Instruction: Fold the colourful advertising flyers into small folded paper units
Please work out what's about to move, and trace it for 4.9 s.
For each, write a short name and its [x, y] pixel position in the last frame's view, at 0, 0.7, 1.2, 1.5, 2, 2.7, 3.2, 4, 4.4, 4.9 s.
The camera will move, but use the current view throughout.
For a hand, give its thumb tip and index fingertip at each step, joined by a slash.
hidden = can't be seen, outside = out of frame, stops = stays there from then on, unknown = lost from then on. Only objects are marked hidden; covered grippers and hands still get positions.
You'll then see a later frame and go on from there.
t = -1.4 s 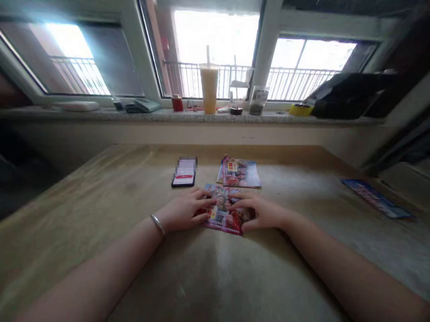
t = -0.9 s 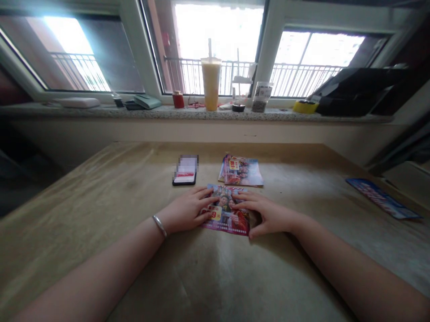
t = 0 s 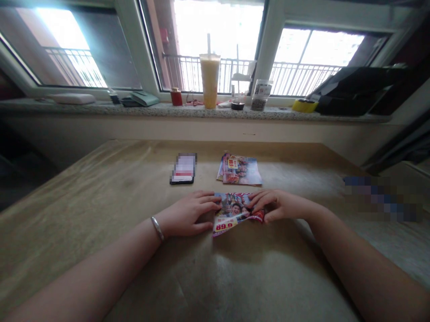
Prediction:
colourful advertising flyer: [234, 211] [238, 220] [239, 223] [239, 225] [238, 224] [236, 220] [227, 209] [235, 218] stops
left hand: [211, 226]/[224, 211] [212, 225]/[224, 208] [220, 235]/[234, 220] [219, 235]/[234, 217] [223, 235]/[237, 219] [220, 226]/[232, 216] [215, 213]/[227, 206] [217, 219]/[227, 213] [214, 215]/[226, 207] [214, 213]/[226, 202]
right hand: [263, 225]/[251, 216] [255, 209]/[257, 213] [239, 202]/[242, 206] [239, 201]/[238, 205] [238, 208]/[237, 210] [248, 237]/[233, 211] [238, 215]/[226, 202] [240, 213]/[229, 208] [241, 212]/[234, 212] [240, 212]/[230, 210]

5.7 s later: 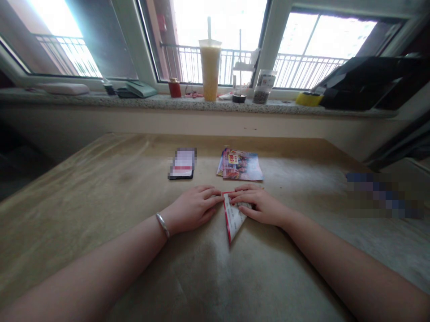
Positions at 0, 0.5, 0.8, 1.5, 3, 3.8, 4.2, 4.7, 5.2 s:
left hand: [216, 209]/[228, 200] [220, 213]/[231, 202] [222, 213]/[232, 205] [231, 217]/[232, 207] [234, 229]/[236, 208] stops
right hand: [240, 208]/[229, 205] [239, 208]/[228, 205] [239, 209]/[229, 205] [237, 209]/[234, 205] [239, 213]/[244, 209] [238, 213]/[244, 210] [243, 213]/[249, 212] [243, 213]/[241, 206] [244, 213]/[248, 210]

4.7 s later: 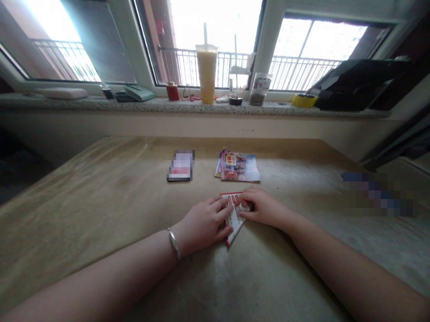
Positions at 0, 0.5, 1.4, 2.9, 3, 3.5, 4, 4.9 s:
right hand: [240, 214]/[237, 208] [240, 215]/[244, 211] [243, 219]/[250, 208] [254, 199]/[260, 193] [254, 197]/[261, 193] [256, 192]/[261, 194] [259, 191]/[262, 192] [249, 214]/[247, 212]

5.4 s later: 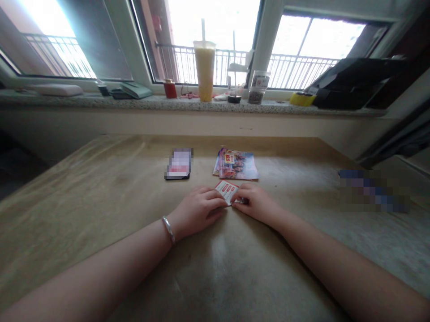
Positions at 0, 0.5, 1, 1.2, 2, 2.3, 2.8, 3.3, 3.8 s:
left hand: [223, 213]/[228, 208] [221, 211]/[227, 208] [219, 212]/[225, 210] [218, 211]/[221, 210] [209, 204]/[213, 207] [205, 206]/[208, 208] [198, 206]/[201, 209] [192, 206]/[195, 209] [184, 204]/[185, 209]

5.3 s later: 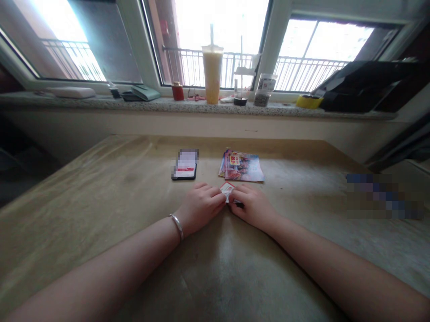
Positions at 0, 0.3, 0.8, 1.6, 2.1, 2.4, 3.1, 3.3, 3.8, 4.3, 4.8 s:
colourful advertising flyer: [227, 193] [227, 195] [227, 190] [222, 186] [228, 192] [228, 193] [234, 194] [234, 195] [224, 206] [231, 208] [227, 207]
left hand: [225, 201]/[221, 202] [224, 203]/[219, 205] [216, 195]/[213, 197] [207, 191]/[206, 194] [221, 198]/[219, 200] [220, 201]/[216, 202] [217, 206]/[207, 204] [217, 210]/[204, 207] [215, 203]/[224, 193] [213, 219]/[227, 203] [216, 216]/[227, 201]
right hand: [232, 203]/[231, 205] [235, 204]/[234, 207] [244, 197]/[243, 199] [259, 191]/[258, 192] [235, 199]/[237, 200] [240, 201]/[240, 204] [250, 201]/[249, 204] [250, 203]/[248, 204] [237, 205]/[234, 209] [238, 206]/[232, 201] [237, 225]/[230, 207]

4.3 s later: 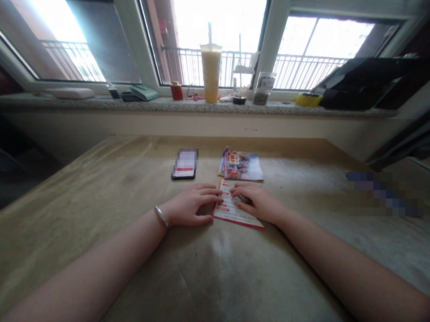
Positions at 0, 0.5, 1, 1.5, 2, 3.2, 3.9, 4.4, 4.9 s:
colourful advertising flyer: [230, 207] [225, 206] [228, 201] [232, 197] [233, 197] [226, 206] [228, 203] [229, 200] [231, 207]
left hand: [212, 218]/[225, 202] [215, 215]/[225, 200] [213, 200]/[214, 198] [216, 208]/[222, 207] [214, 204]/[218, 205] [216, 221]/[225, 199] [215, 215]/[225, 201] [217, 213]/[226, 208] [216, 214]/[227, 205]
right hand: [237, 205]/[231, 200] [236, 224]/[229, 206] [242, 202]/[241, 203] [243, 192]/[244, 195] [250, 189]/[253, 193] [243, 204]/[230, 202] [243, 221]/[232, 207] [246, 212]/[246, 216] [247, 209]/[260, 215]

